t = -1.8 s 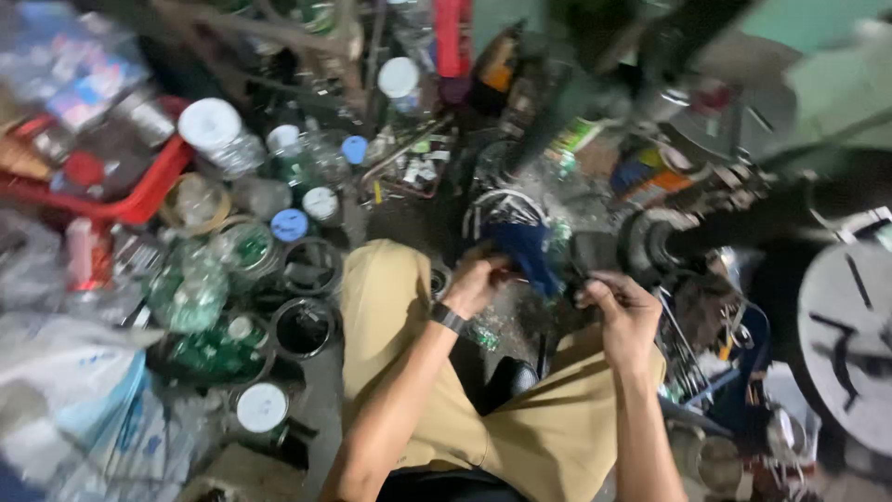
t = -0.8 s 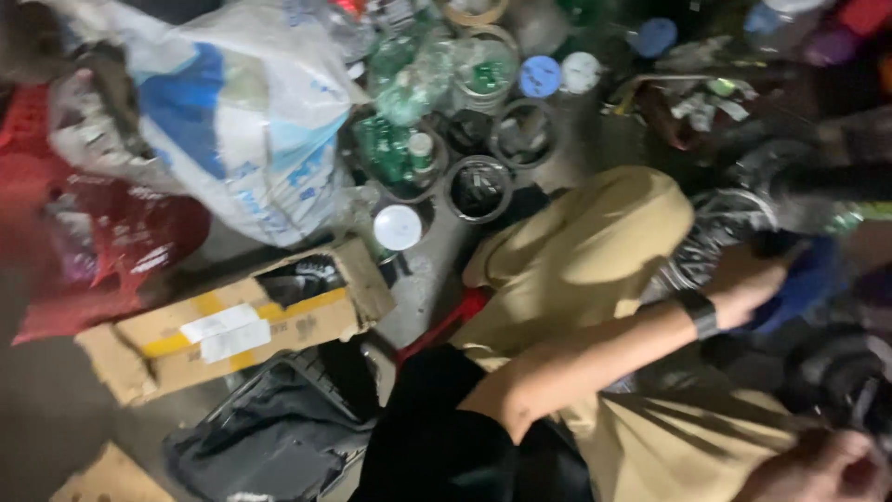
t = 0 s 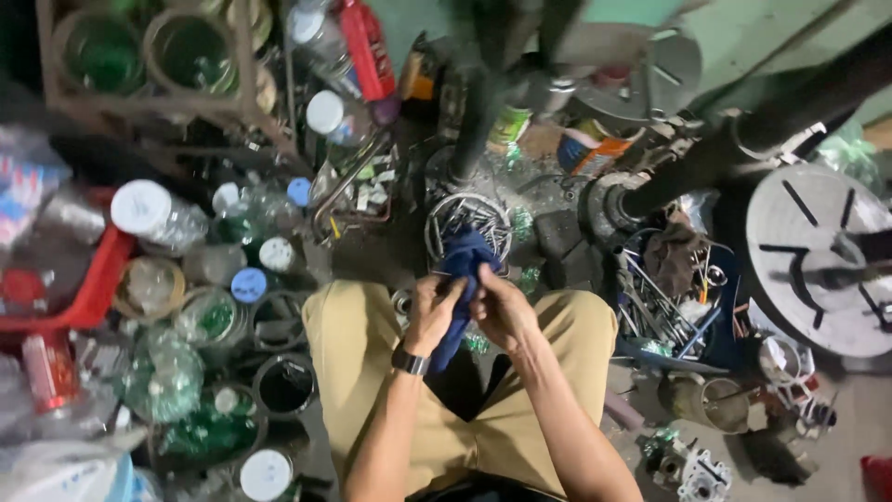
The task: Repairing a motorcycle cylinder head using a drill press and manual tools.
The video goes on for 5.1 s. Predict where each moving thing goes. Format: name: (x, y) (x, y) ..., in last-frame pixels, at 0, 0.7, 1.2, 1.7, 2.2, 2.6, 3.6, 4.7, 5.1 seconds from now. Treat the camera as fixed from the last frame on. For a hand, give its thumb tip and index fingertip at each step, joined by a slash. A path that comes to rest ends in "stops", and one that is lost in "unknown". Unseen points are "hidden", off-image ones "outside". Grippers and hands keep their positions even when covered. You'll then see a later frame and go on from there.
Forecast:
blue cloth rag: (463, 276) (642, 310) (621, 330) stops
small amber oil squeeze bottle: (417, 67) (417, 67) (417, 67) (417, 67) (377, 121) (287, 115) (251, 63) (355, 131) (355, 131)
finned aluminium cylinder head: hidden (381, 343) (381, 343) (381, 343) (381, 343) (381, 343) (381, 343) (381, 343) (400, 351)
thin metal reamer rod: hidden hidden hidden (453, 299) (463, 334) (382, 190) (321, 127) (403, 270) (432, 321)
left hand: (468, 284)/(467, 290) (660, 369)/(668, 343) (484, 320)/(479, 289) (362, 197)/(349, 184) (373, 137)/(350, 116) (266, 118)/(277, 90) (237, 68)/(239, 38) (404, 310)/(381, 281) (405, 356)/(390, 317)
right hand: (489, 266)/(487, 286) (667, 335)/(647, 330) (630, 376)/(628, 368) (463, 305)/(463, 296) (476, 347)/(477, 341) (400, 197)/(393, 189) (343, 148)/(334, 137) (432, 286)/(422, 278) (455, 354)/(447, 343)

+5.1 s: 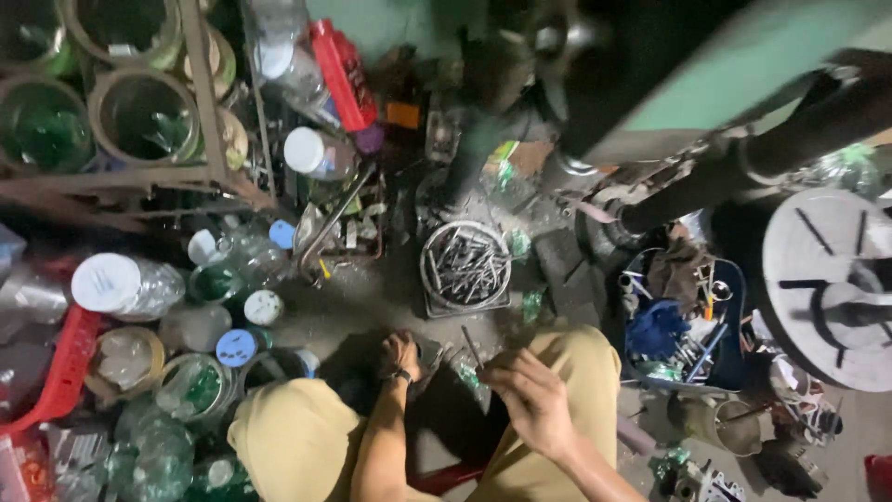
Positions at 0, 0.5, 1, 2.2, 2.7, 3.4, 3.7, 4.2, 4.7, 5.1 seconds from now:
finned aluminium cylinder head: (418, 363) (411, 370) (437, 445) (438, 445) hidden hidden hidden (410, 400) stops
thin metal reamer rod: (472, 349) (473, 392) (486, 425) hidden hidden hidden hidden hidden hidden hidden
left hand: (425, 368)/(406, 329) (364, 340)/(378, 311) (382, 402)/(380, 344) (411, 418)/(379, 347) unknown
right hand: (499, 381)/(491, 372) (525, 424)/(521, 421) (510, 456)/(476, 458) (472, 437)/(460, 327) (493, 356)/(517, 275) (528, 398)/(525, 361) (521, 398)/(517, 368) (451, 407)/(446, 401) (444, 342)/(443, 342) (474, 274)/(476, 270)

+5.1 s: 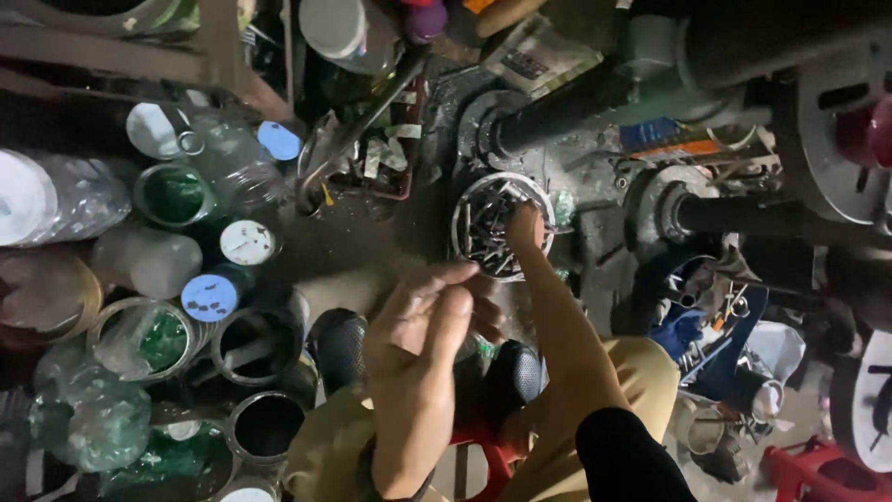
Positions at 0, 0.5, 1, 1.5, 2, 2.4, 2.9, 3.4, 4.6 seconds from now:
thin metal reamer rod: hidden hidden hidden hidden hidden (617, 251) (638, 236) hidden hidden
steel chuck key: hidden (560, 308) (786, 375) (775, 306) hidden hidden hidden hidden (556, 286)
left hand: (455, 296)/(465, 267) (541, 345)/(571, 308) (670, 394)/(723, 389) (768, 375)/(786, 364) (722, 338)/(698, 295) (650, 300)/(651, 296) (652, 296)/(657, 256) (428, 279)/(422, 290) (457, 270)/(444, 269)
right hand: (512, 217)/(515, 211) (559, 311)/(554, 292) (777, 403)/(754, 355) (786, 317)/(751, 308) outside (728, 315)/(769, 187) (650, 276)/(662, 257) (527, 284)/(534, 285) (568, 290)/(570, 285)

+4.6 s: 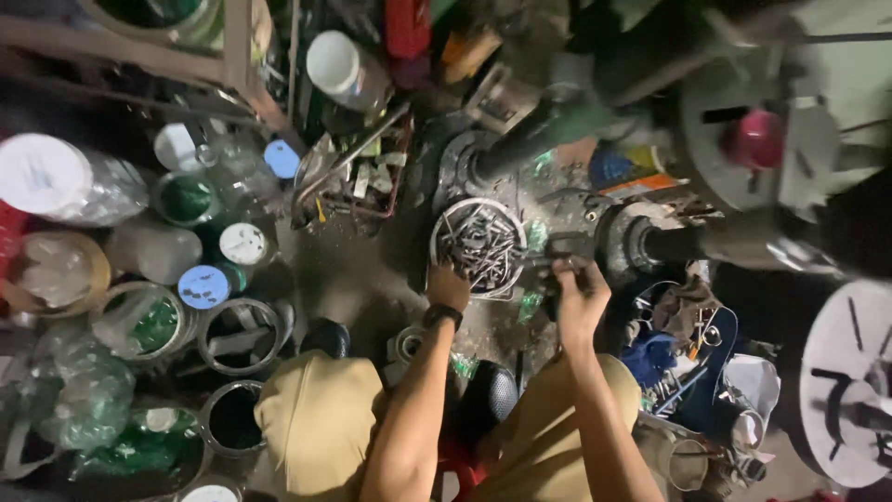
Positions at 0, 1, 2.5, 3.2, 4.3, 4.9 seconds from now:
left hand: (465, 267)/(453, 266) (631, 268)/(634, 264) (647, 260)/(646, 254) (650, 269)/(651, 252) (661, 253)/(651, 229) outside
right hand: (555, 263)/(557, 261) (689, 247)/(716, 219) (731, 319)/(816, 281) (666, 270)/(715, 236) (681, 248)/(711, 233) (655, 218)/(698, 173)

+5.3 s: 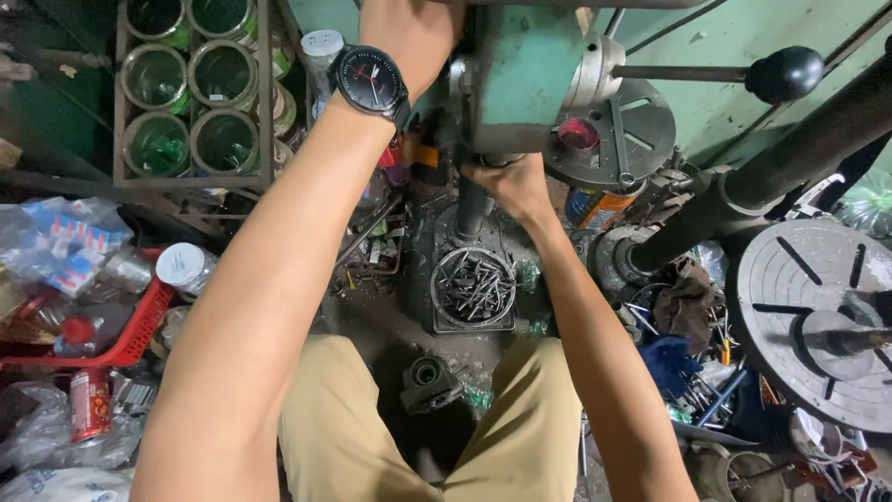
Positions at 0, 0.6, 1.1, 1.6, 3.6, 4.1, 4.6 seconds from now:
left hand: (438, 11)/(442, 14) (433, 182)/(432, 168) (471, 200)/(474, 187) (486, 194)/(467, 185) (384, 185)/(412, 195) (396, 197)/(419, 204) (433, 207)/(416, 174)
right hand: (463, 169)/(472, 143) (453, 166)/(466, 148) (458, 201)/(489, 172) (499, 174)/(515, 139) (470, 292)/(481, 286) (459, 286)/(467, 276) (534, 229)/(537, 229)

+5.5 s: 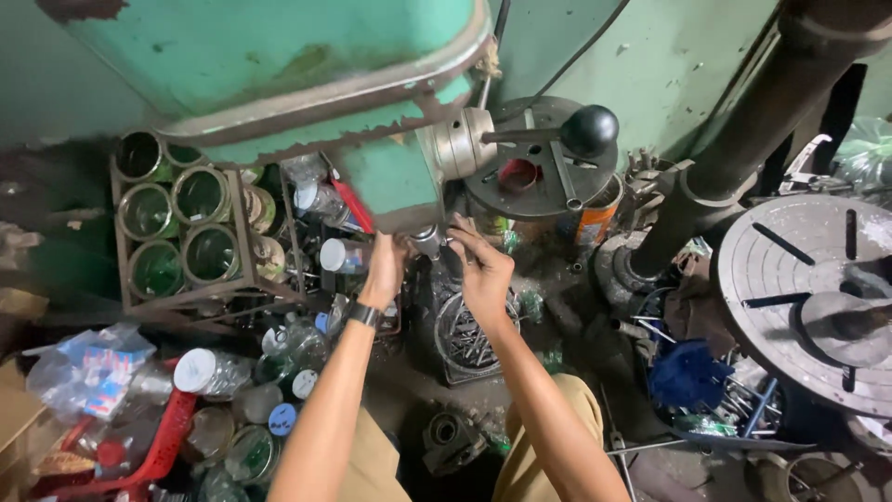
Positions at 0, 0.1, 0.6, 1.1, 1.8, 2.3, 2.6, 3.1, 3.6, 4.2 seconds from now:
finned aluminium cylinder head: (450, 441) (450, 441) (450, 441) (450, 441) (450, 441) (450, 441) (438, 408) (400, 417) (399, 419) (396, 423)
left hand: (386, 234)/(407, 239) (415, 236)/(419, 225) (412, 211)/(440, 212) (408, 221)/(436, 227) (412, 226)/(422, 215) (438, 348)/(419, 345) (456, 417)/(444, 388) (514, 413)/(514, 376) (532, 436)/(532, 415) (363, 421)/(360, 392)
right hand: (453, 242)/(453, 231) (452, 239)/(452, 224) (460, 252)/(467, 215) (531, 215)/(522, 201) (437, 225)/(440, 212) (498, 337)/(503, 342) (502, 335)/(515, 328) (444, 425)/(448, 410) (431, 394)/(444, 376) (454, 459)/(436, 424)

